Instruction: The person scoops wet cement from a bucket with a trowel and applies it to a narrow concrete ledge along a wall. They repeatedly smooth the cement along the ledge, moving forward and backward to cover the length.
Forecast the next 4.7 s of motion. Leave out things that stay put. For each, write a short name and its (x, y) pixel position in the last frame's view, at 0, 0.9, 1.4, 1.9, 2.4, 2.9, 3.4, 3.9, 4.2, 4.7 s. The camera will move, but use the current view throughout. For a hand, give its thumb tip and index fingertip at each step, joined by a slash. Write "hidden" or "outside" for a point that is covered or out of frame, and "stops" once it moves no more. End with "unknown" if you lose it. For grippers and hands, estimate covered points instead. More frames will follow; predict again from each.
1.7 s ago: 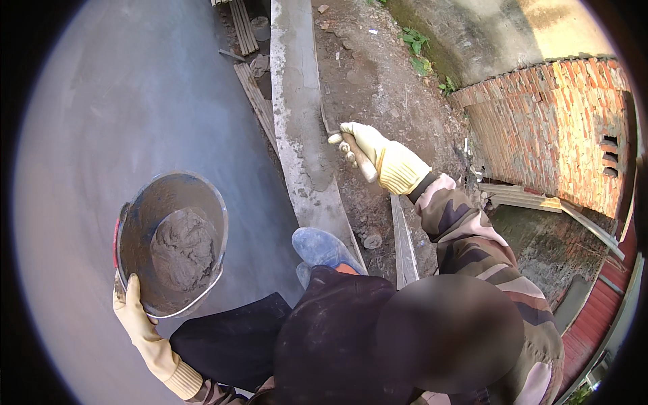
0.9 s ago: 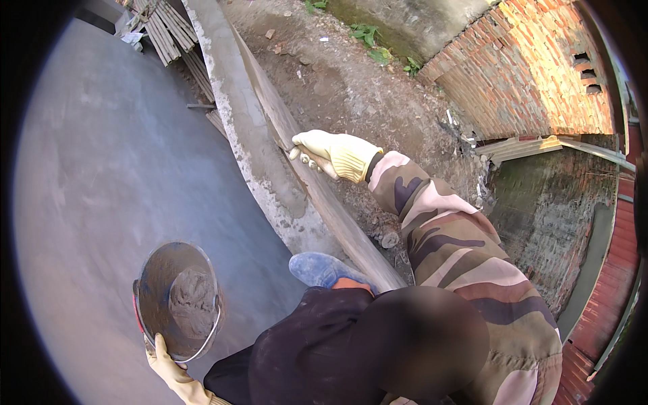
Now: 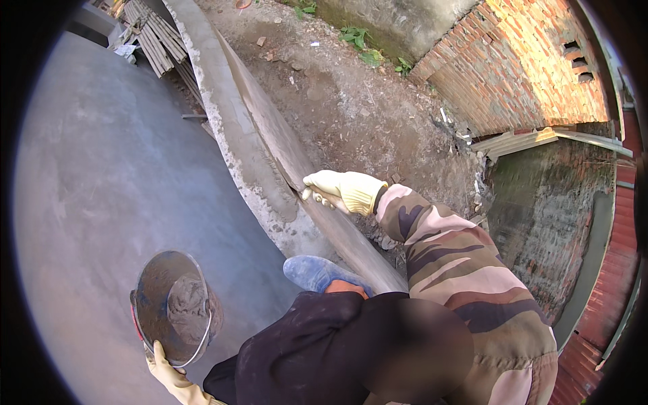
pointed trowel with wooden handle: (299, 192) (296, 183) (284, 174) (274, 160) (271, 170) (274, 154) (300, 182) (349, 231) (288, 154) (303, 221)
right hand: (306, 181)/(307, 198) (307, 177)/(310, 189) (295, 181)/(308, 176) (283, 175)/(297, 169) (287, 178)/(295, 169) (285, 146)/(289, 160) (305, 169)/(303, 189) (352, 218)/(358, 234) (304, 161)/(317, 157) (319, 227)/(329, 216)

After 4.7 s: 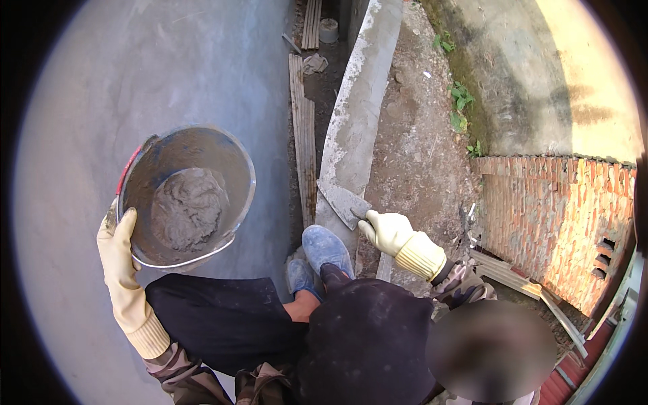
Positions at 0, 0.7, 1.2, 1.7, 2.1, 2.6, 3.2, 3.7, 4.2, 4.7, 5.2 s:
pointed trowel with wooden handle: (350, 208) (377, 172) (362, 243) (371, 198) (363, 222) (389, 91) (372, 187) (384, 222) (359, 127) (360, 176) (322, 188)
right hand: (362, 223)/(373, 221) (389, 166)/(375, 181) (373, 235)/(365, 251) (383, 199)/(371, 211) (376, 217)/(366, 233) (403, 92)/(387, 100) (383, 182)/(370, 196) (390, 228)/(384, 240) (369, 139)/(382, 138) (372, 194)/(385, 192) (335, 193)/(343, 197)

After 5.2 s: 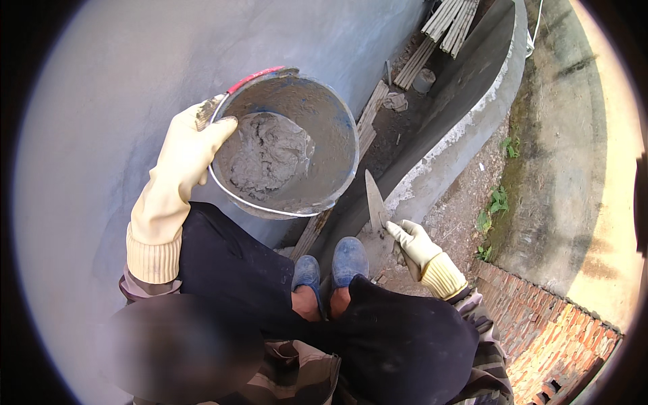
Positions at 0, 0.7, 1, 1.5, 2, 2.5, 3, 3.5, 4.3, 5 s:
grey cement bucket with red handle: (283, 144) (304, 170) (316, 135) (387, 83) (479, 204) (441, 335) (325, 343) (333, 300) (336, 316) (336, 316)
pointed trowel with wooden handle: (380, 213) (381, 181) (363, 54) (442, 27) (557, 153) (547, 346) (410, 348) (396, 317) (372, 315) (339, 318)
left hand: (230, 120)/(231, 109) (244, 140)/(257, 123) (139, 127)/(146, 120) unknown
right hand: (389, 223)/(390, 230) (350, 162)/(351, 158) (374, 101)/(365, 90) (442, 73)/(443, 65) (542, 199)/(542, 188) (489, 379)/(500, 371) (369, 370)/(385, 363) (373, 322)/(382, 314) (368, 337)/(379, 341) (332, 337)/(348, 336)

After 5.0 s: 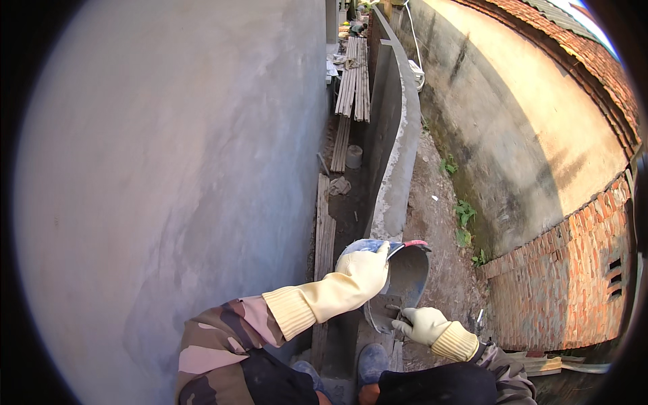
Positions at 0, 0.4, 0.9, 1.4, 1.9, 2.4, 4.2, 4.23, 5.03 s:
grey cement bucket with red handle: (387, 283) (386, 283) (385, 284) (371, 274) (334, 278) (336, 280) (338, 314) stops
pointed trowel with wooden handle: (391, 307) (389, 311) (391, 305) (402, 294) (432, 290) (416, 253) (411, 251) (410, 247) (402, 272)
left hand: (385, 263)/(384, 241) (388, 272)/(388, 250) (372, 260)/(371, 241) (332, 253)/(331, 242) (295, 269)/(295, 263) (295, 272)/(293, 271) (305, 290)/(301, 294) stops
right hand: (395, 324)/(407, 320) (394, 323)/(405, 321) (404, 312)/(404, 327) (412, 305)/(411, 319) (435, 293)/(428, 302) (402, 268)/(409, 271) (420, 263)/(419, 270) (420, 255)/(421, 260) (415, 278)/(417, 279)

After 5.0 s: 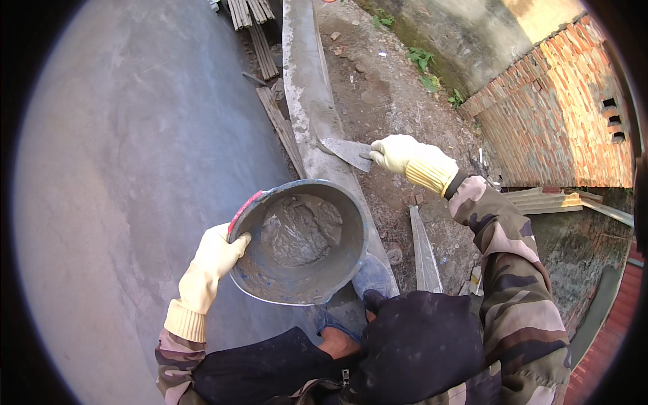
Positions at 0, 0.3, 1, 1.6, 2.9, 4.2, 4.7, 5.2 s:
pointed trowel with wooden handle: (354, 155) (363, 181) (361, 129) (358, 181) (350, 157) (339, 148) (348, 130) (380, 178)
right hand: (372, 155)/(377, 155) (381, 176)/(387, 173) (375, 131)/(374, 144) (374, 181)/(371, 195) (358, 149)/(354, 165) (356, 147)/(365, 142) (359, 120)/(353, 138) (390, 162)/(386, 182)

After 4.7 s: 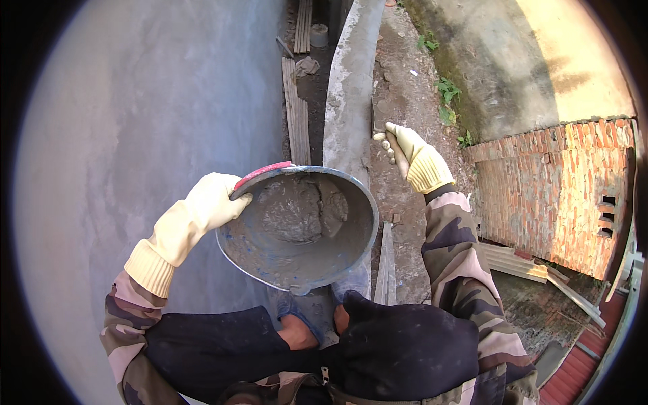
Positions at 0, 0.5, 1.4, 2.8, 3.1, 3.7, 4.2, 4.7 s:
pointed trowel with wooden handle: (377, 130) (389, 186) (378, 197) (375, 118) (371, 167) (369, 101) (354, 108) (339, 135)
right hand: (390, 125)/(378, 138) (404, 174)/(393, 192) (387, 188)/(378, 207) (387, 114)/(377, 126) (382, 163)/(374, 179) (374, 111)/(381, 116) (355, 121)/(364, 124) (352, 143)/(362, 143)

